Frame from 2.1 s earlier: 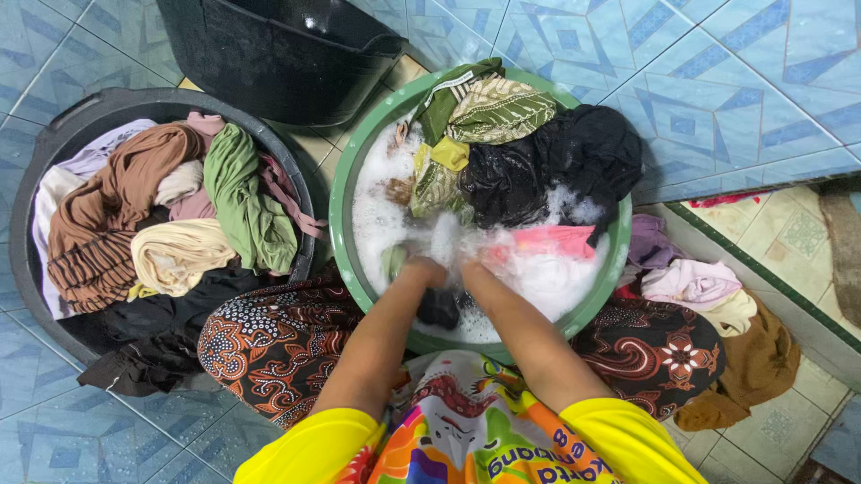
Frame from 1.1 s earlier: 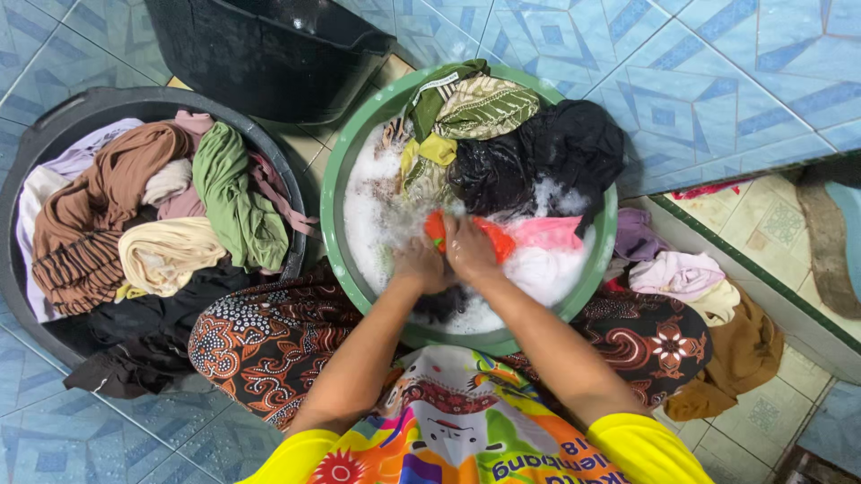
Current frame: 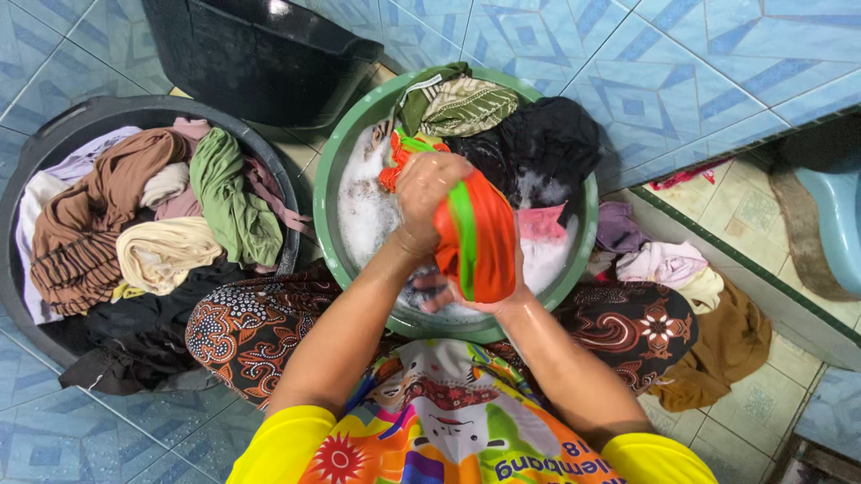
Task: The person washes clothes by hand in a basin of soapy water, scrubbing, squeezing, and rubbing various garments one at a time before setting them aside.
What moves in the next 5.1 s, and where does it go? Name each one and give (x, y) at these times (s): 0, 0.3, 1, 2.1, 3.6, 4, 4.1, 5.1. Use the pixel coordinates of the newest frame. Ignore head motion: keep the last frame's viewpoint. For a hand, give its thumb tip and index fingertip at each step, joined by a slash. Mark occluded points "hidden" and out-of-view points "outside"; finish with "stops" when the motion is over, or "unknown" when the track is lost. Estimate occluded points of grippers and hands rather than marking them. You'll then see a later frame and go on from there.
orange garment with green stripe: (464, 226) (462, 228) (465, 222) (434, 179) (469, 241) (440, 233) (438, 220) (482, 248)
left hand: (462, 187)/(463, 166) (440, 195)/(453, 174) (461, 261)/(480, 232) (453, 201)/(442, 184) (441, 246)/(442, 224) (416, 240)/(420, 230) (418, 235)/(434, 219) (422, 270)/(423, 266)
right hand: (520, 214)/(446, 213) (510, 302)/(463, 241) (466, 167)/(488, 146) (427, 258)/(420, 233) (431, 243)/(431, 229) (449, 253)/(440, 220) (460, 262)/(446, 225) (436, 247)/(437, 230)

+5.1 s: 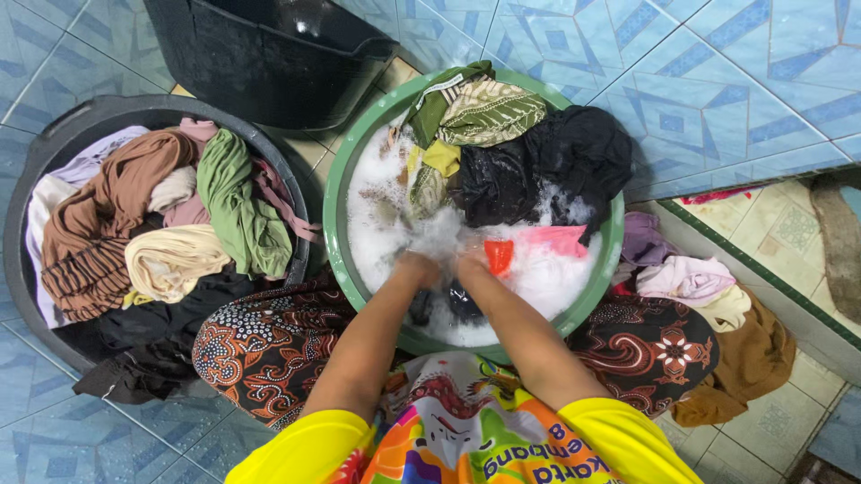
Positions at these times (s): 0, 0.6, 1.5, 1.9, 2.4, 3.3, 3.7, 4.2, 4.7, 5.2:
orange garment with green stripe: (492, 255) (468, 209) (464, 239) (452, 239) (456, 215) (182, 207) (125, 218) stops
black garment: (549, 161) (549, 161) (549, 161) (549, 161) (549, 161) (549, 161) (549, 161) (540, 180) (512, 187) (520, 188)
green and cream patterned garment: (492, 112) (492, 112) (492, 112) (492, 112) (492, 112) (492, 112) (492, 112) (487, 118) (483, 128) (458, 171)
olive garment with white stripes: (439, 100) (439, 100) (439, 100) (439, 100) (439, 100) (439, 100) (439, 100) (440, 103) (439, 124) (421, 161)
left hand: (428, 275)/(429, 269) (495, 245)/(483, 202) (393, 243)/(444, 170) (464, 191)/(455, 185) (473, 197)/(444, 187) (156, 250)/(57, 269) (307, 220)/(216, 198) (483, 213)/(466, 124) (472, 211)/(459, 144) (458, 186)/(447, 167)
right hand: (445, 254)/(446, 235) (474, 293)/(473, 230) (528, 287)/(466, 232) (451, 296)/(455, 221) (431, 269)/(457, 221) (216, 264)/(216, 190) (346, 249)/(350, 216) (498, 188)/(556, 121) (483, 179)/(515, 139) (466, 178)/(500, 189)

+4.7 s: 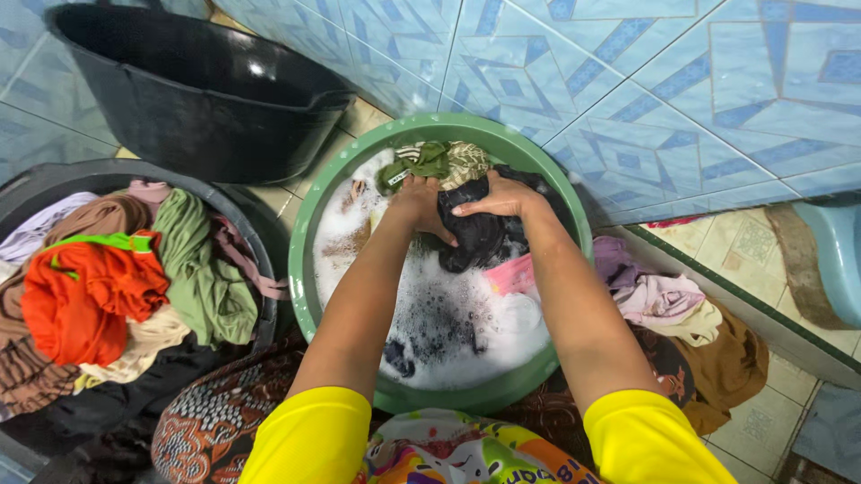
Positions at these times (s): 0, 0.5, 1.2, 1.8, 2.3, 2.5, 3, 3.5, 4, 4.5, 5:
pale blue and pink garment: hidden hidden (446, 215) (446, 215) (446, 215) (446, 215) (446, 215) (450, 246) (453, 275) (456, 245) (492, 259)
black garment: (487, 222) (496, 226) (506, 269) (505, 279) (499, 283) (466, 337) stops
green and cream patterned garment: (455, 164) (434, 207) (405, 267) (413, 274) hidden hidden hidden (338, 298) (338, 298) hidden hidden
olive garment with white stripes: (410, 164) (396, 203) (372, 267) (385, 260) hidden hidden hidden hidden hidden hidden hidden
tan garment: hidden hidden (366, 220) (366, 220) (366, 220) (366, 220) (366, 220) (366, 236) (365, 256) (361, 242) (361, 242)
left hand: (450, 247)/(432, 181) (435, 220)/(422, 201) (396, 329)/(385, 304) (424, 362)/(416, 285) (419, 307)/(412, 291) (398, 316)/(389, 307) (419, 264)/(397, 226) (420, 244)/(407, 236) (411, 299)/(399, 296) (387, 339)/(388, 331) (397, 295)/(390, 277)
right hand: (458, 216)/(487, 172) (443, 210)/(477, 218) (446, 322)/(444, 292) (461, 366)/(446, 281) (398, 329)/(405, 287) (394, 345)/(404, 309) (462, 247)/(490, 212) (473, 251)/(493, 234) (486, 322)/(498, 301) (440, 365)/(442, 350) (407, 350)/(409, 333)

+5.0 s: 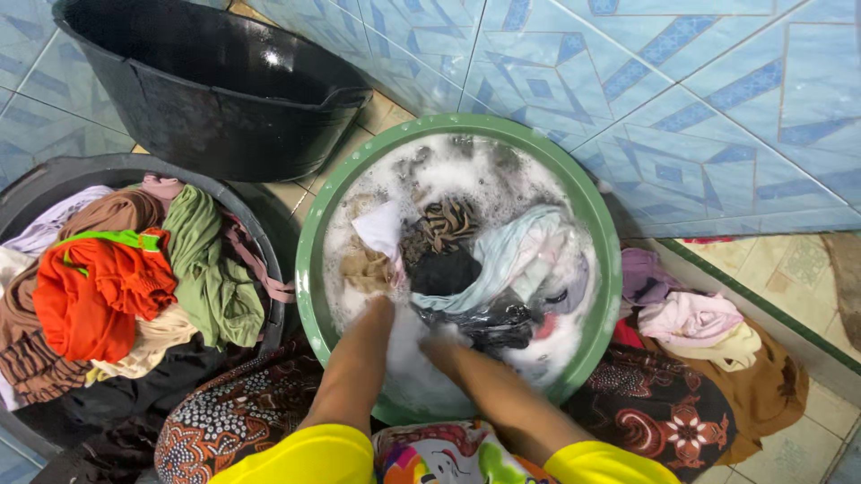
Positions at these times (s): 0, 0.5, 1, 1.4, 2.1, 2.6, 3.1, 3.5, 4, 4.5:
pale blue and pink garment: (509, 258) (508, 253) (464, 274) (459, 263) (455, 257) (432, 243) (457, 257) (453, 235) (400, 228) (399, 229)
left hand: (410, 292)/(403, 273) (451, 294)/(434, 224) (444, 265)/(430, 221) (467, 289)/(455, 238) (494, 401)/(487, 371) (421, 283)/(407, 261) (425, 281)/(424, 270) (474, 283)/(480, 257) (403, 334)/(367, 289) (439, 276)/(423, 246)
right hand: (419, 351)/(421, 333) (502, 293)/(492, 267) (473, 270)/(474, 255) (478, 292)/(471, 261) (512, 327)/(485, 286) (488, 250)/(502, 225) (482, 253)/(491, 239) (460, 336)/(458, 289) (498, 295)/(486, 275) (485, 261)/(485, 234)

